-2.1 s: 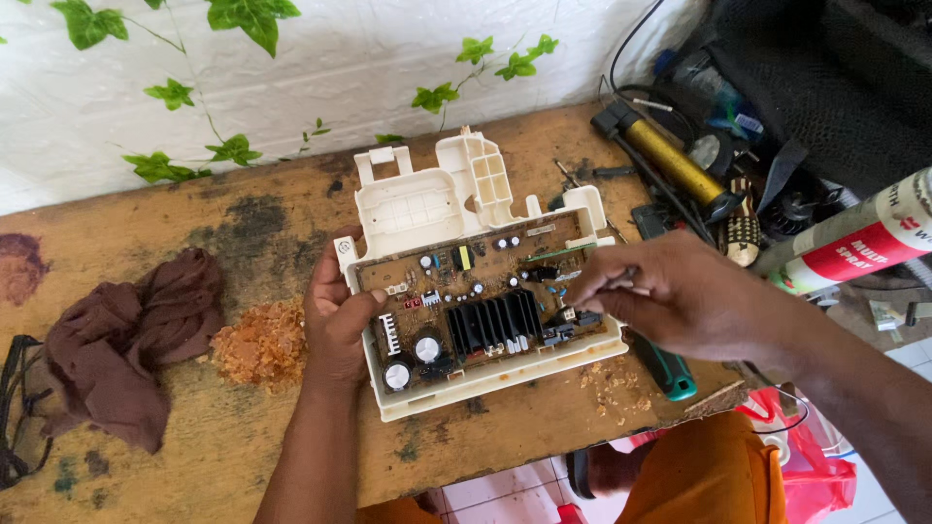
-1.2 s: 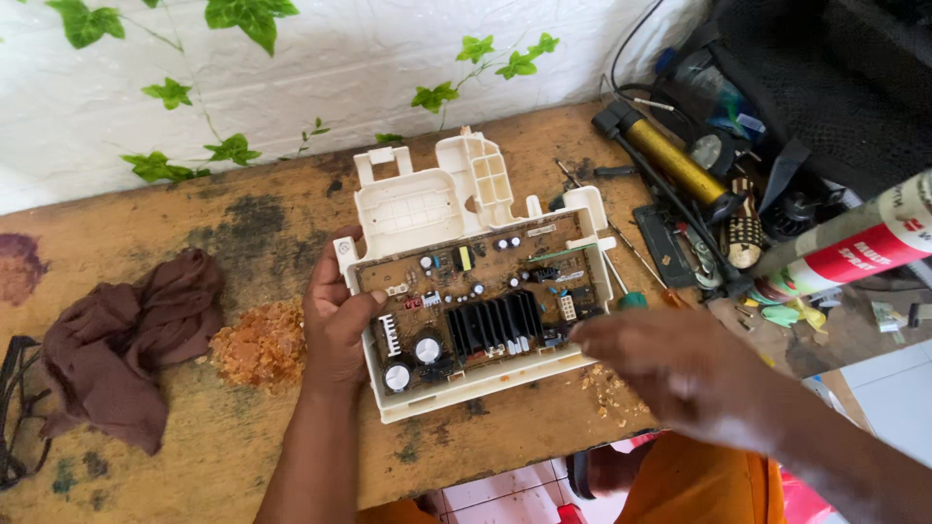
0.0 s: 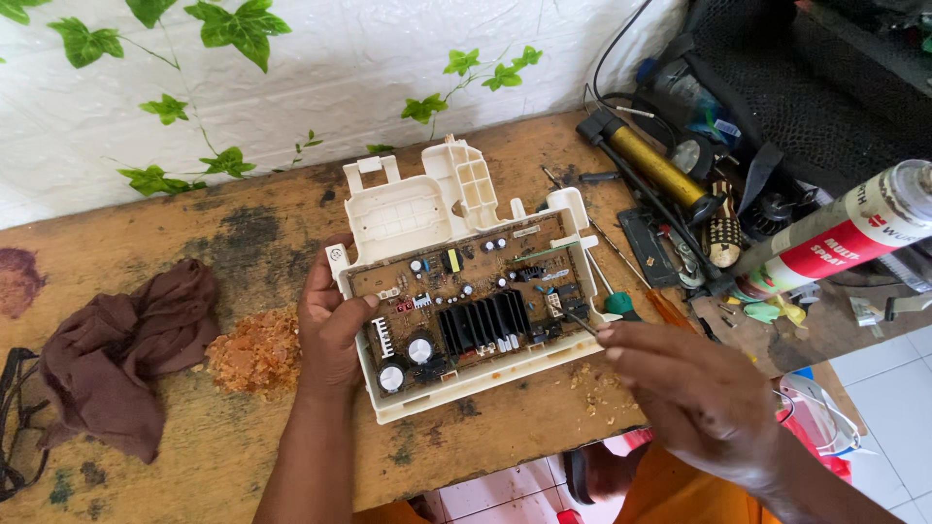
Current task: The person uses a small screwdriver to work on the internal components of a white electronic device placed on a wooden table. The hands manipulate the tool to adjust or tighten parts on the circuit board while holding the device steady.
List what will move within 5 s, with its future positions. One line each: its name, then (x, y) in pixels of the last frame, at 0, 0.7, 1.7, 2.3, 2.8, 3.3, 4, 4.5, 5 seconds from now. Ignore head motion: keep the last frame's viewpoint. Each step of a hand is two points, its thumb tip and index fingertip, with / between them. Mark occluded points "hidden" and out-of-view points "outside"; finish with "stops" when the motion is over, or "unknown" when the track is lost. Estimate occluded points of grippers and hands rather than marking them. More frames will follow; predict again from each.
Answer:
thin metal tweezer-like tool: (585, 325) (532, 305) (569, 316) (606, 374) (653, 317) (580, 325) (573, 335) (575, 323) (563, 320)
right hand: (633, 370)/(614, 361) (551, 308)/(540, 312) (574, 322)/(581, 324) (628, 374)/(620, 370) (651, 339)/(640, 314) (588, 335)/(575, 330) (601, 374)/(582, 354) (602, 341)/(579, 328) (583, 347)/(570, 329)

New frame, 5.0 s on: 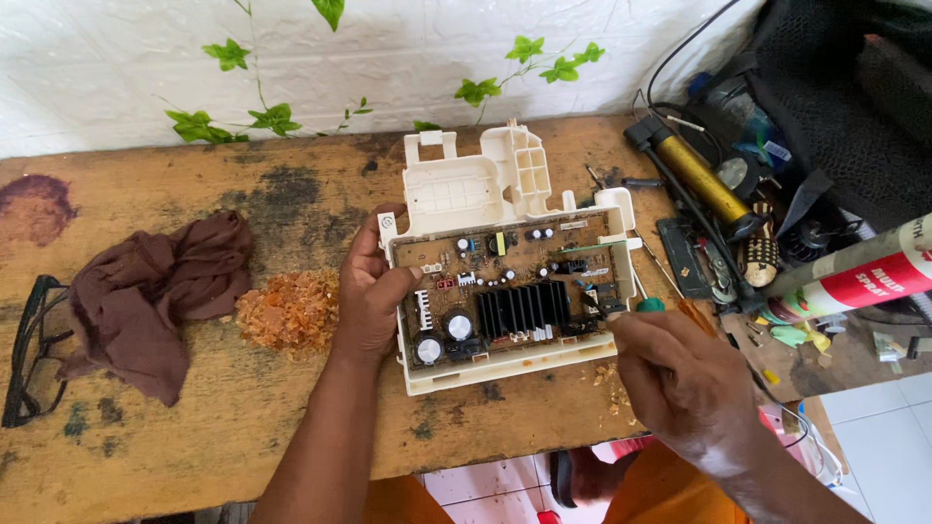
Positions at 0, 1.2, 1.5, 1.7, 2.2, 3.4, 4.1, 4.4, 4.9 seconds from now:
thin metal tweezer-like tool: (606, 314) (619, 294) (638, 260) (637, 266) (647, 275) (640, 264) (547, 275) (591, 274) (579, 277)
right hand: (622, 344)/(614, 324) (645, 294)/(631, 288) (643, 235)/(628, 261) (642, 249)/(630, 258) (656, 263)/(645, 276) (644, 235)/(651, 251) (553, 291)/(565, 281) (585, 242)/(606, 255) (574, 250)/(588, 255)

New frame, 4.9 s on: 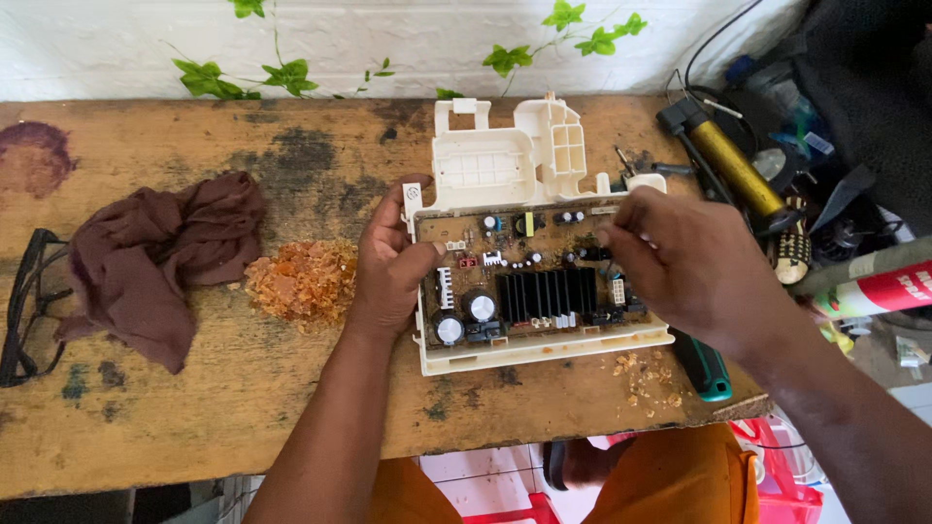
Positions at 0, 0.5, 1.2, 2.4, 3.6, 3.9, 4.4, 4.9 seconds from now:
white plastic housing with circuit board: (536, 274) (539, 274) (536, 275) (537, 274) (529, 266) (519, 264) (508, 271) (521, 268)
thin metal tweezer-like tool: (610, 263) (674, 291) (638, 279) (682, 291) (646, 306) (672, 300) (673, 294) (662, 294)
left hand: (440, 248)/(432, 186) (443, 250)/(435, 187) (441, 249)/(431, 184) (441, 249)/(432, 187) (436, 245)/(425, 178) (429, 242)/(415, 176) (423, 253)/(403, 183) (435, 251)/(414, 182)
right hand: (608, 235)/(621, 241) (678, 280)/(677, 299) (633, 274)/(656, 285) (690, 287)/(695, 297) (657, 322)/(651, 318) (671, 318)/(675, 312) (679, 298)/(672, 309) (657, 293)/(657, 305)

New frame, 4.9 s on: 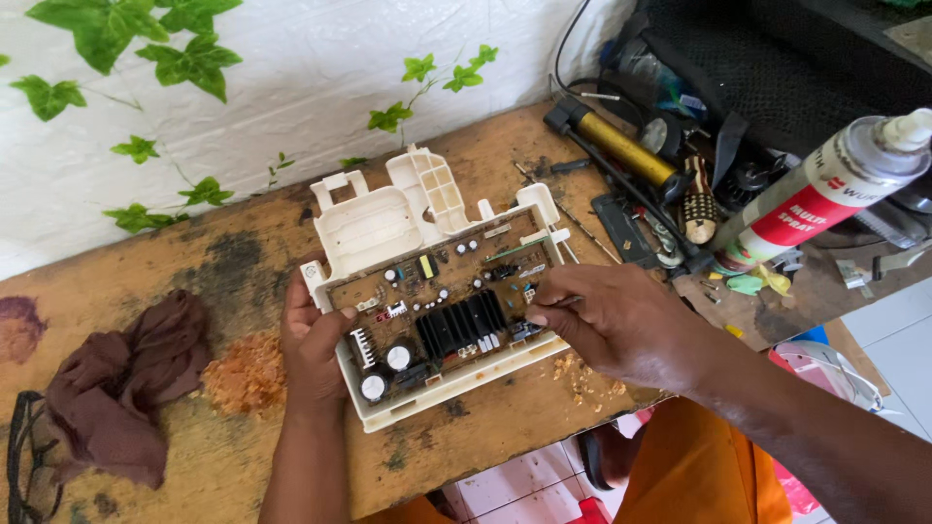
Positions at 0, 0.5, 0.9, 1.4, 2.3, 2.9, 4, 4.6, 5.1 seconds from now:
thin metal tweezer-like tool: (542, 306) (555, 300) (575, 305) (584, 321) (583, 327) (570, 332) (606, 294) (596, 267) (579, 304)
right hand: (536, 306)/(540, 317) (544, 301)/(555, 313) (573, 319)/(582, 315) (632, 336)/(603, 346) (601, 364)/(598, 355) (580, 355)/(579, 356) (606, 298)/(604, 298) (594, 258)/(586, 275) (603, 318)/(588, 323)

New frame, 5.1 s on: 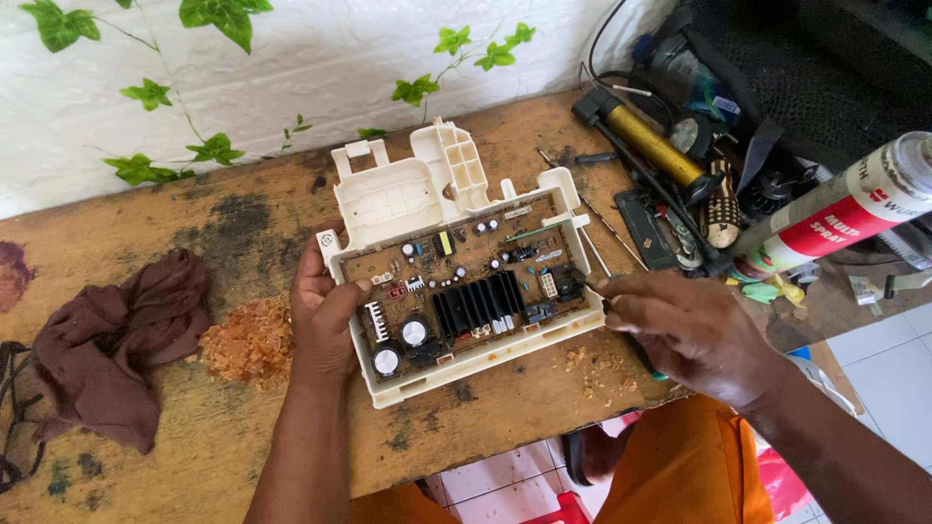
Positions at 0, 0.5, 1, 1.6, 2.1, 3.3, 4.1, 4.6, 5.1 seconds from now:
thin metal tweezer-like tool: (601, 297) (606, 288) (591, 280) (595, 282) (587, 267) (620, 285) (616, 270) (621, 271) (586, 297)
right hand: (624, 313)/(611, 316) (638, 310)/(625, 307) (615, 290)/(606, 301) (630, 294)/(613, 303) (601, 263)/(597, 275) (648, 293)/(636, 280) (609, 281)/(604, 274) (621, 282)/(612, 273) (620, 333)/(613, 322)

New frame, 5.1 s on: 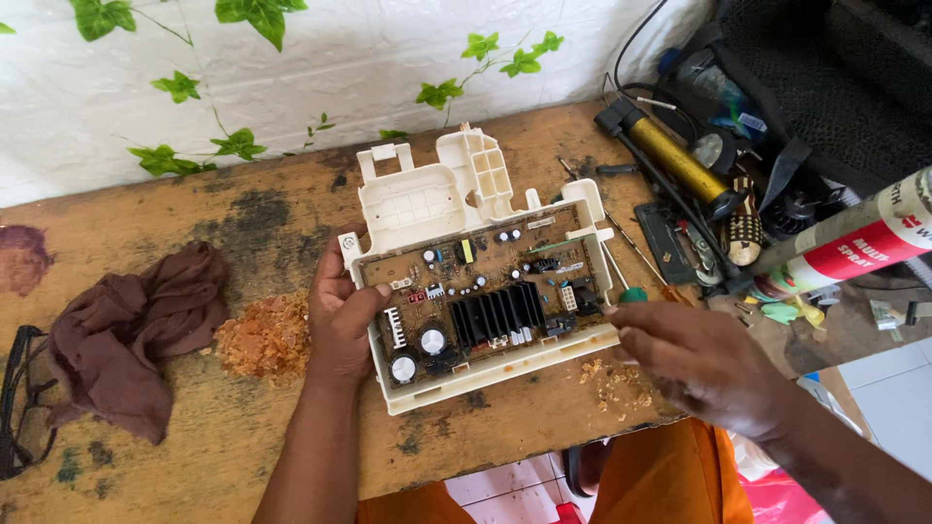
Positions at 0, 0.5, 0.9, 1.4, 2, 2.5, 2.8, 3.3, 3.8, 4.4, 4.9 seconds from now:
thin metal tweezer-like tool: (607, 310) (636, 299) (608, 312) (608, 316) (639, 327) (609, 316) (694, 301) (628, 295) (614, 316) (628, 314) (640, 291)
right hand: (639, 347)/(637, 337) (648, 315)/(639, 301) (632, 365)/(632, 347) (638, 363)/(637, 341) (665, 355)/(660, 348) (633, 371)/(634, 348) (701, 314)/(695, 290) (659, 301)/(636, 292) (665, 387)/(635, 355) (687, 370)/(659, 359) (659, 304)/(640, 302)

